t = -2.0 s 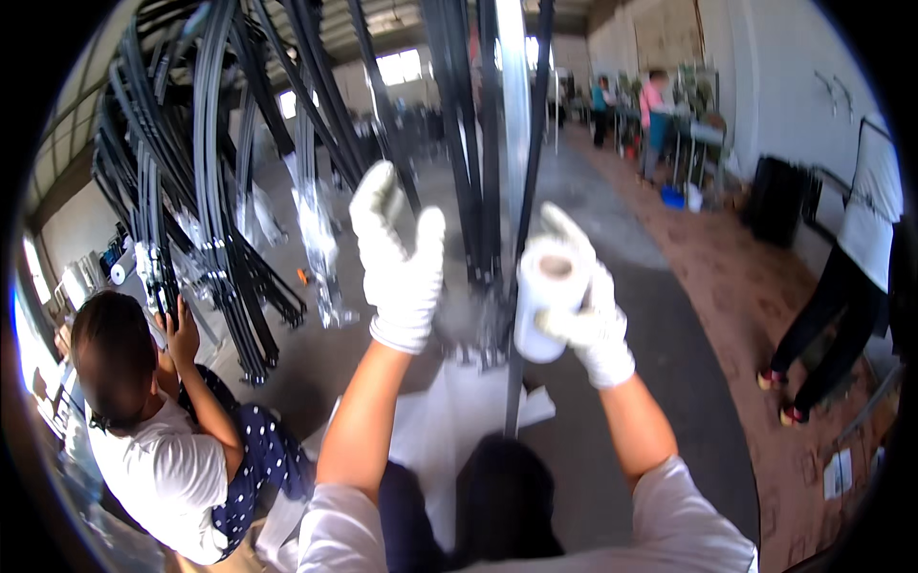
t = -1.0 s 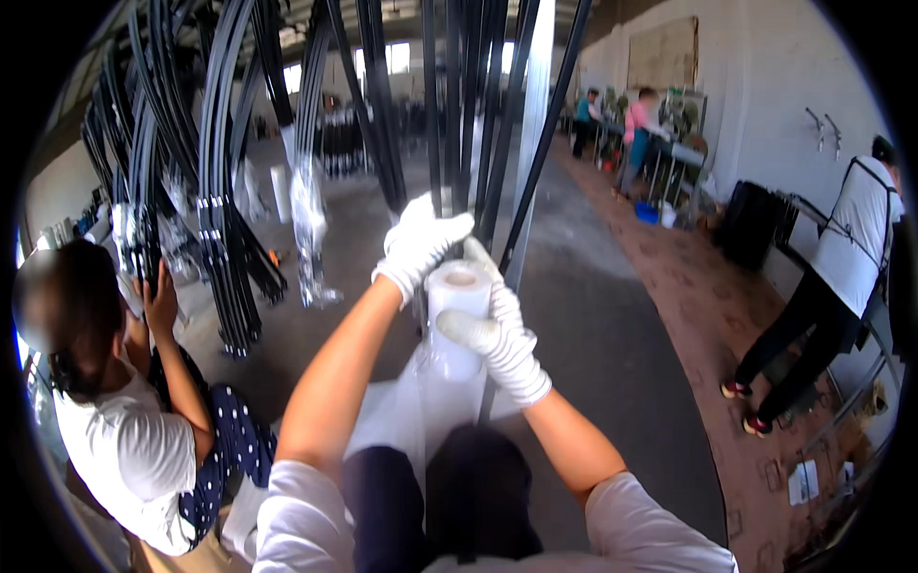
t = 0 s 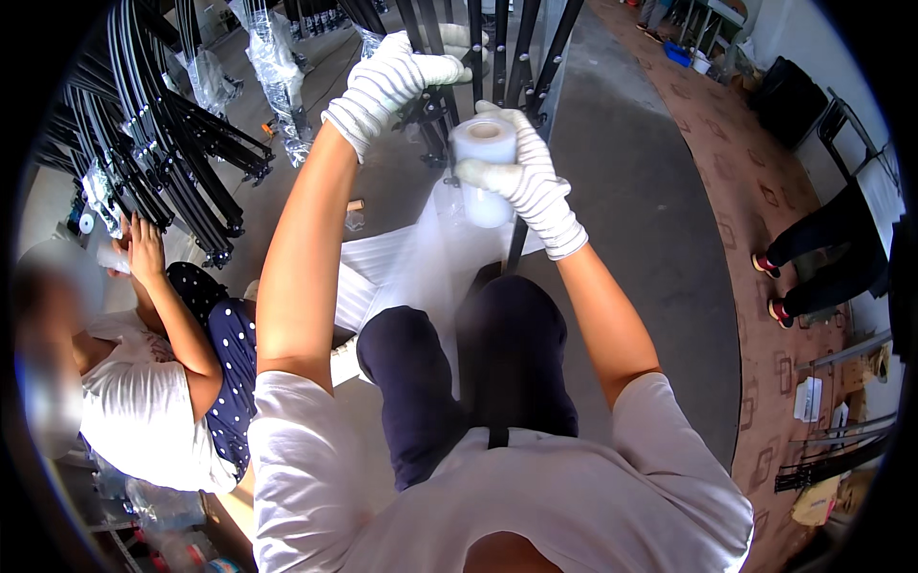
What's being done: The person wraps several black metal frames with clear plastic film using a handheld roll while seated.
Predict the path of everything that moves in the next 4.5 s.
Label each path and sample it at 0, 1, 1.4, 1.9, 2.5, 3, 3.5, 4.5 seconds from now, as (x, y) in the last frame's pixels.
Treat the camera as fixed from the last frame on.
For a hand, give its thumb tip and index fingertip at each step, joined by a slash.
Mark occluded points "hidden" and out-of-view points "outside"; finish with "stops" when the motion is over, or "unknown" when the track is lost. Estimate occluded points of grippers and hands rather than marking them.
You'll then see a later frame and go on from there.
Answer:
roll of clear plastic film: (485, 169) (513, 204) (535, 223) (484, 221) (503, 249) (484, 155) (616, 196) (506, 202)
bundle of black metal frames: (452, 43) (461, 68) (459, 69) (483, 65) (489, 58) (455, 37) (429, 38) (498, 92)
left hand: (465, 69)/(468, 40) (456, 121)/(472, 108) (459, 146)/(485, 114) (503, 115)/(481, 63) (511, 109)/(504, 68) (489, 94)/(480, 70) (466, 90)/(463, 63) (469, 177)/(482, 162)
right hand: (459, 170)/(477, 113) (504, 210)/(490, 157) (538, 229)/(512, 173) (462, 246)/(470, 181) (463, 278)/(506, 205) (472, 195)/(486, 109) (571, 205)/(578, 145) (534, 182)/(532, 157)

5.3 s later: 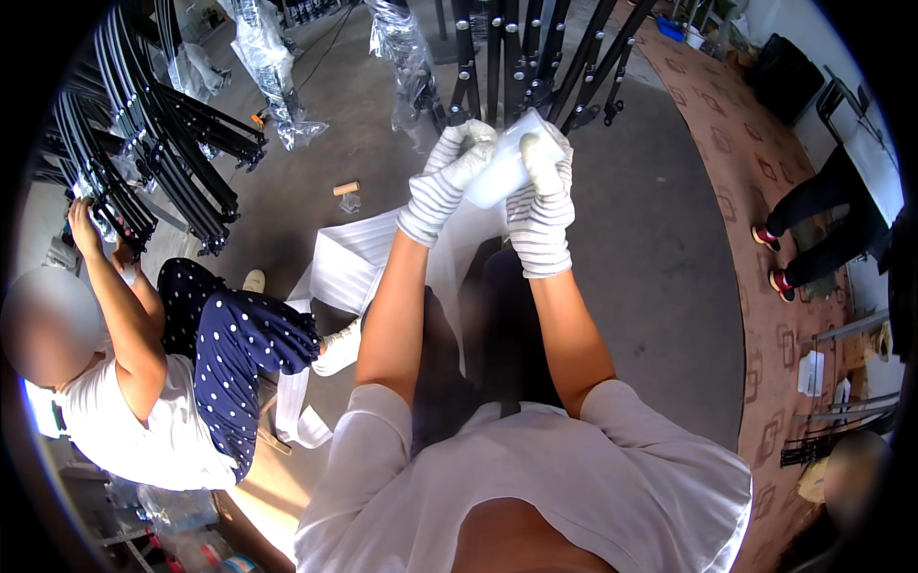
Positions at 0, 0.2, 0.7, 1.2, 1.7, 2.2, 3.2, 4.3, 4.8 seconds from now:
roll of clear plastic film: (508, 162) (509, 166) (531, 177) (523, 166) (496, 185) (493, 207) (517, 133) (506, 154) (522, 144)
bundle of black metal frames: (491, 60) (491, 60) (491, 60) (466, 58) (444, 53) (452, 57) (441, 69) (467, 63) (458, 64)
left hand: (490, 151)/(488, 134) (474, 128)/(467, 112) (475, 106)/(467, 98) (422, 72)/(440, 63) (399, 55)/(434, 48) (437, 82)/(475, 58) (398, 97)/(397, 93) (426, 66)/(456, 50) (403, 75)/(441, 60)
right hand: (540, 143)/(540, 122) (528, 162)/(530, 124) (570, 149)/(529, 143) (536, 148)/(508, 133) (513, 173)/(482, 131) (525, 198)/(488, 169) (472, 147)/(537, 112) (464, 171)/(521, 121) (478, 153)/(540, 104)

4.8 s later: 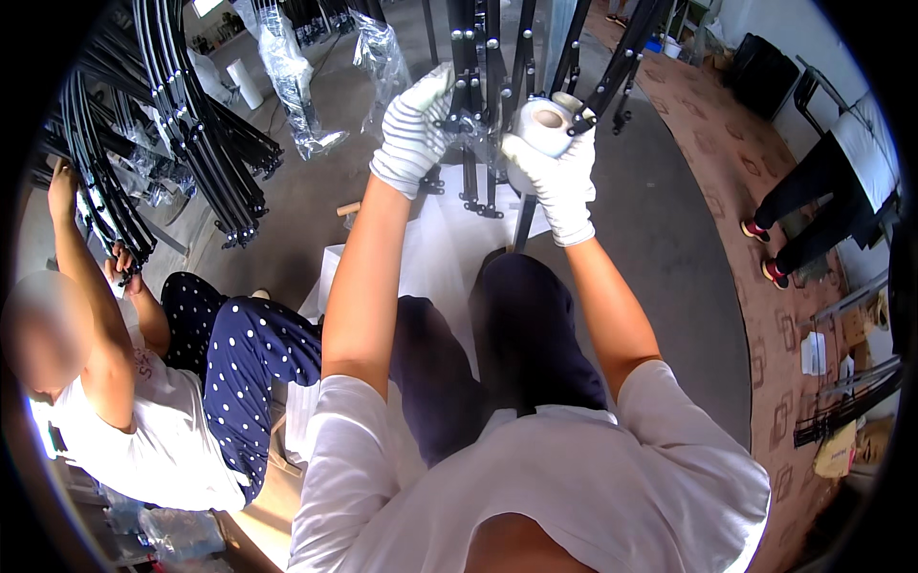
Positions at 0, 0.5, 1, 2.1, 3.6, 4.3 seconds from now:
roll of clear plastic film: (542, 136) (526, 155) (532, 150) (510, 186) (530, 140) (547, 117)
bundle of black metal frames: (483, 72) (491, 73) (497, 71) (479, 70) (460, 71) (479, 70)
left hand: (442, 76)/(471, 66) (484, 148)/(488, 95) (507, 133)/(483, 80) (489, 130)/(478, 62) (455, 133)/(472, 77) (459, 86)/(468, 64)
right hand: (507, 143)/(554, 103) (491, 158)/(530, 114) (497, 147)/(538, 112) (514, 137)/(524, 133) (507, 129)/(514, 114) (523, 85)/(529, 63)

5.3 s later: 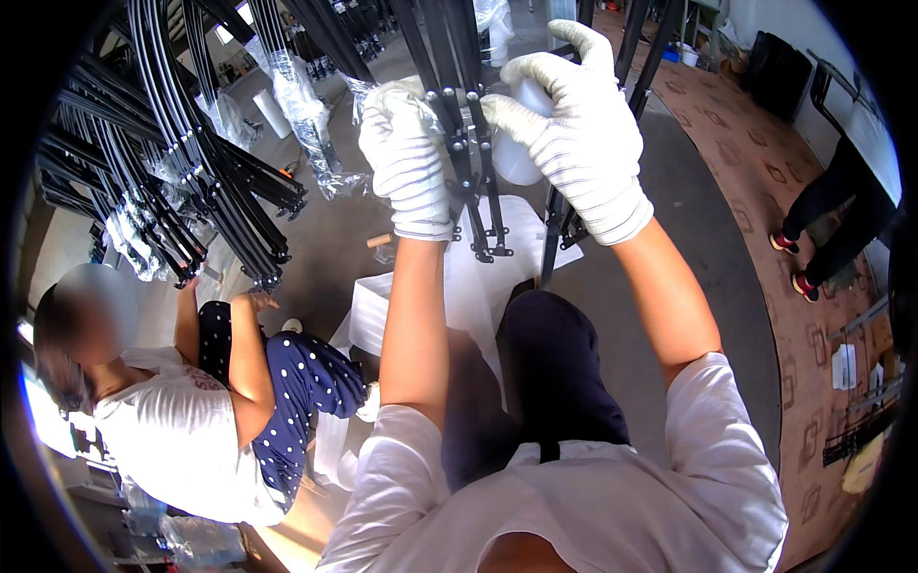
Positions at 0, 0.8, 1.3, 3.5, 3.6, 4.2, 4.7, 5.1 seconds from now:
roll of clear plastic film: (522, 132) (531, 171) (516, 168) (499, 148) (499, 142) (432, 143) (486, 232) (502, 241)
bundle of black metal frames: (456, 115) (465, 123) (452, 130) (467, 106) (460, 100) (531, 98) (534, 109) (522, 105)
left hand: (395, 87)/(415, 89) (410, 84)/(457, 85) (433, 122)/(440, 95) (447, 89)/(475, 90) (445, 87)/(471, 86) (407, 121)/(428, 101) (493, 275)/(491, 182) (511, 291)/(494, 188)
right hand: (490, 110)/(514, 73) (539, 192)/(522, 109) (495, 160)/(457, 82) (446, 101)/(447, 70) (438, 115)/(439, 73) (503, 102)/(526, 82) (530, 126)/(525, 92) (477, 259)/(508, 154)

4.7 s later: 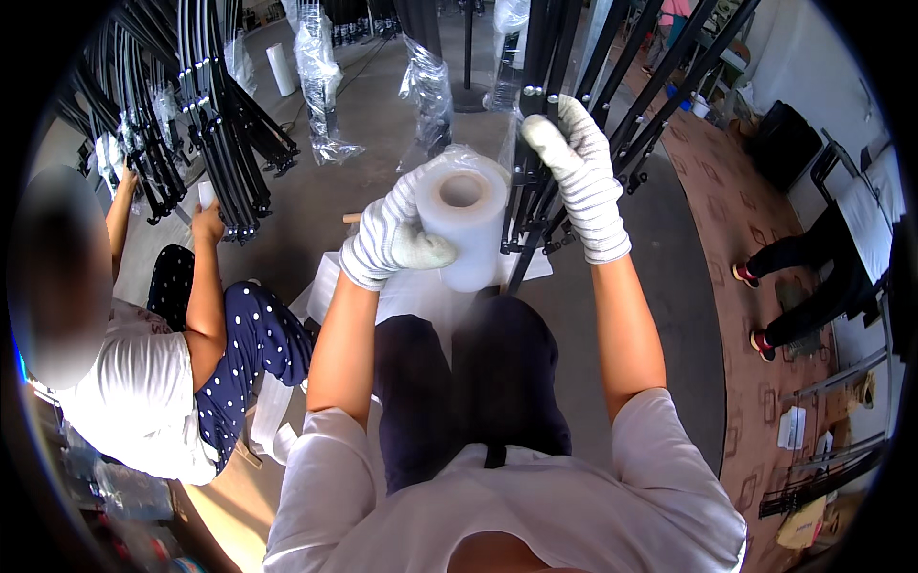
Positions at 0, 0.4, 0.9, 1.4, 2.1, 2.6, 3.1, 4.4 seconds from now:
roll of clear plastic film: (463, 218) (478, 229) (509, 261) (508, 274) (514, 244) (449, 222) (496, 236) (500, 247)
bundle of black metal frames: (536, 115) (525, 109) (525, 109) (541, 116) (523, 129) (516, 139) (482, 131) (430, 130)
left hand: (462, 259)/(479, 173) (476, 279)/(481, 178) (497, 125)/(486, 94) (561, 169)/(525, 98) (494, 162)/(515, 122) (490, 171)/(516, 128) (487, 165)/(492, 122) (469, 154)/(449, 127)
right hand: (529, 128)/(532, 97) (450, 241)/(502, 149) (517, 260)/(533, 190) (549, 257)/(540, 207) (491, 230)/(515, 208) (425, 217)/(453, 192) (472, 224)/(507, 206) (474, 235)/(506, 198)

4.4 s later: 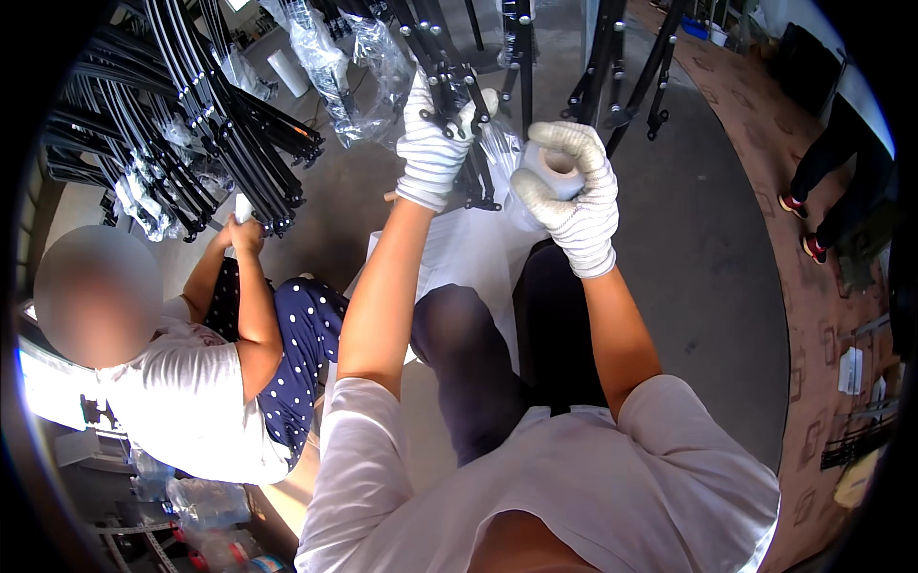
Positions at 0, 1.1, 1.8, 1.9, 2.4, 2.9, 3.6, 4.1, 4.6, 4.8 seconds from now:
roll of clear plastic film: (546, 182) (553, 95) (568, 81) (576, 85) outside outside (371, 38) (624, 17) (608, 27) (556, 35)
bundle of black metal frames: (448, 79) (441, 75) (421, 75) (433, 70) (509, 55) (519, 53) (499, 48) (571, 122) (496, 46) (458, 53)
left hand: (493, 96)/(466, 74) (464, 96)/(460, 70) (450, 94)/(440, 71) (457, 94)/(449, 70) (492, 113)/(495, 74) (472, 24)/outside (364, 17)/(402, 21) (599, 27)/outside (519, 22)/(519, 20) (484, 29)/(481, 28)
right hand: (517, 175)/(542, 130) (478, 54)/outside (547, 87)/(521, 33) (563, 89)/(533, 38) outside (461, 1)/outside (473, 37)/outside (642, 6)/outside (628, 8)/outside (521, 23)/outside

